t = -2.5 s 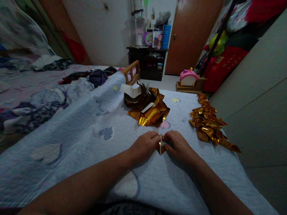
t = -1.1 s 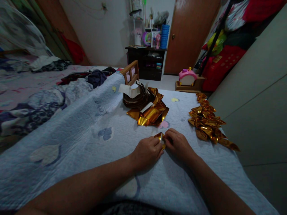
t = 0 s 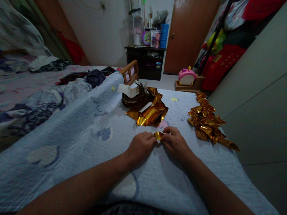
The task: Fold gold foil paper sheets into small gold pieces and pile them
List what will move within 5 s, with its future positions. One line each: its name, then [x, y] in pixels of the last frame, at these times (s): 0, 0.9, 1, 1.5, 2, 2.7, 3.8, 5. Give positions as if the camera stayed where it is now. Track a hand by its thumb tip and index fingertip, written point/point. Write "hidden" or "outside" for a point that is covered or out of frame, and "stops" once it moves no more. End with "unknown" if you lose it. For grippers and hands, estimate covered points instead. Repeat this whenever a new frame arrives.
left hand: [155, 142]/[155, 144] [154, 137]/[152, 140] [154, 137]/[152, 140] [153, 137]/[151, 139] [154, 140]/[153, 140] [158, 139]/[157, 141] [159, 138]/[152, 144] [157, 137]/[150, 142]
right hand: [164, 140]/[160, 142] [163, 137]/[161, 139] [163, 137]/[161, 139] [163, 136]/[161, 137] [163, 137]/[160, 135] [161, 138]/[161, 141] [159, 138]/[163, 143] [165, 139]/[167, 144]

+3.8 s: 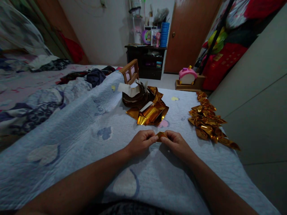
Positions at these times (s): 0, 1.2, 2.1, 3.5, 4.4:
left hand: [159, 138]/[152, 143] [157, 136]/[150, 141] [161, 143]/[154, 146] [159, 141]/[152, 144] [158, 137]/[159, 135]
right hand: [159, 138]/[164, 143] [166, 138]/[168, 143] [160, 143]/[163, 144] [164, 137]/[163, 133] [160, 143]/[163, 138]

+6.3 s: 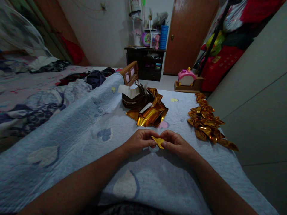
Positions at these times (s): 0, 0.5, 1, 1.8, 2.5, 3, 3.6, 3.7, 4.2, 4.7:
left hand: [159, 145]/[160, 138] [156, 141]/[157, 135] [157, 141]/[157, 136] [157, 143]/[157, 138] [154, 146]/[154, 141] [154, 144]/[153, 144] [155, 144]/[154, 143] [155, 144]/[154, 143] stops
right hand: [161, 143]/[159, 141] [162, 147]/[156, 135] [162, 143]/[158, 137] [163, 147]/[160, 139] [165, 148]/[163, 142] [165, 152]/[163, 146] [165, 150]/[164, 147] [165, 150]/[164, 147] [166, 147]/[164, 146] [164, 146]/[165, 146]

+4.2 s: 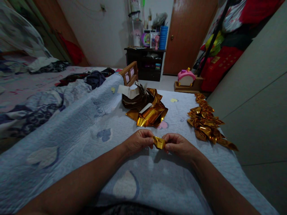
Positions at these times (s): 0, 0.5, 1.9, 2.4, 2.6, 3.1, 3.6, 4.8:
small folded gold foil piece: [159, 143] [159, 143] [160, 143] [161, 139] [161, 137] [162, 137] [167, 133] hidden
left hand: [154, 141]/[153, 141] [156, 142]/[154, 142] [158, 141]/[156, 139] [154, 140]/[156, 141] [153, 139]/[157, 142] [155, 140]/[159, 142] [154, 138]/[161, 135] [152, 138]/[157, 137]
right hand: [166, 147]/[164, 146] [164, 146]/[165, 146] [164, 144]/[166, 142] [164, 143]/[164, 136] [165, 137]/[164, 133] [165, 138]/[167, 137] [174, 135]/[174, 136] [196, 121]/[201, 115]

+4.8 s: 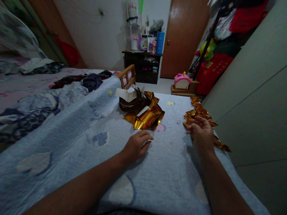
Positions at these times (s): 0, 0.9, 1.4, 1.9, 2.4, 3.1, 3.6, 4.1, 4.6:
gold foil sheet with white back: [144, 122] [144, 122] [145, 128] [154, 135] [152, 140] [154, 143] [154, 137] [157, 139] [157, 141]
left hand: [149, 141]/[154, 141] [152, 137]/[156, 128] [147, 130]/[148, 128] [154, 135]/[153, 130] [152, 135]/[144, 121] [153, 142]/[151, 129] [153, 141]/[154, 129] [155, 141]/[159, 134] [156, 141]/[153, 133]
right hand: [191, 124]/[196, 119] [167, 136]/[164, 134] [166, 135]/[165, 128] [160, 140]/[155, 138] [162, 146]/[157, 132] [162, 149]/[154, 141] [160, 143]/[157, 146] [162, 137]/[165, 140] [161, 139]/[163, 126]

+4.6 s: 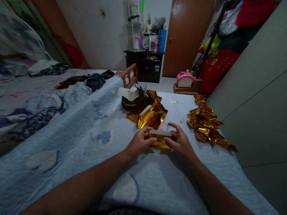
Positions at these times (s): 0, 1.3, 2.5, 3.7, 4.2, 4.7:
left hand: [159, 140]/[156, 132] [156, 134]/[156, 135] [155, 135]/[154, 138] [155, 136]/[154, 138] [155, 135]/[154, 138] [152, 139]/[152, 143]
right hand: [164, 138]/[166, 125] [164, 138]/[168, 136] [164, 137]/[164, 143] stops

